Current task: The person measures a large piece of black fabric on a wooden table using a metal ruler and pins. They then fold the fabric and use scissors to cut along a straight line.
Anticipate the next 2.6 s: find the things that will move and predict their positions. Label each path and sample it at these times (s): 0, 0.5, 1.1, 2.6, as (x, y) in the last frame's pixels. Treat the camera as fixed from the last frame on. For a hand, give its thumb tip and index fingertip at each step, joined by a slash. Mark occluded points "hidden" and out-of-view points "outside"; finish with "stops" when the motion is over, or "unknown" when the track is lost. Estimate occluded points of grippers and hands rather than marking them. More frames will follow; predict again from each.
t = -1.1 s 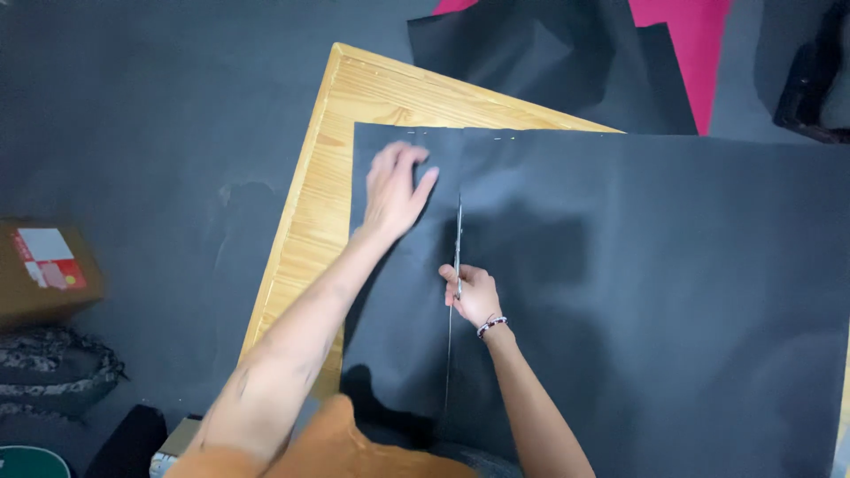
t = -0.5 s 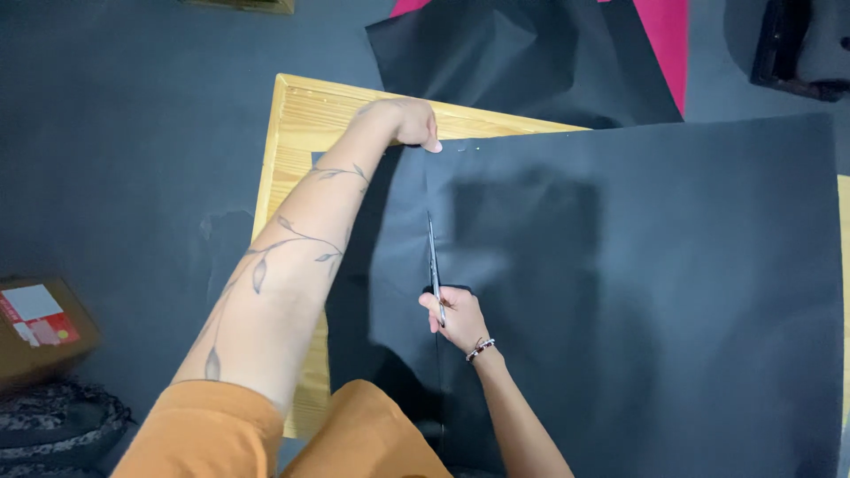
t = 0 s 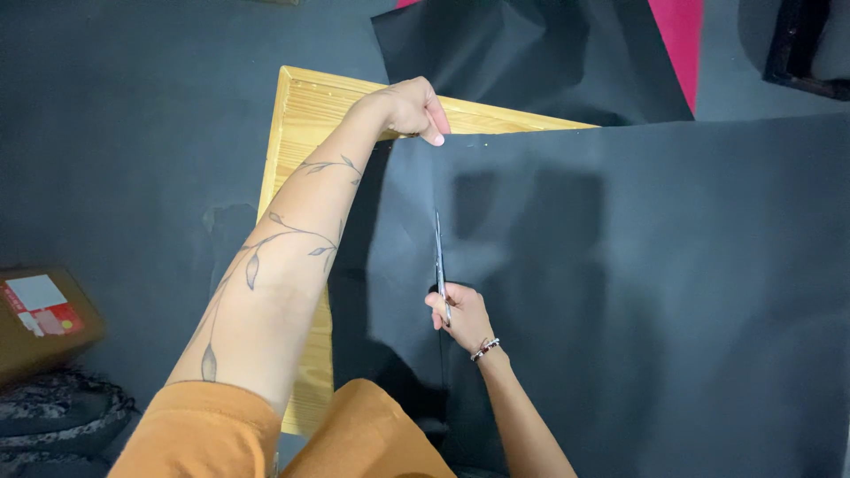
metal scissors with black handles: (441, 267) (442, 250) (443, 221) (497, 218)
left hand: (440, 144)/(446, 134) (442, 143)/(448, 133) (445, 139)/(453, 128) (408, 144)/(409, 112)
right hand: (429, 299)/(440, 323) (431, 284)/(440, 308) (428, 246)/(448, 273) (466, 244)/(481, 266)

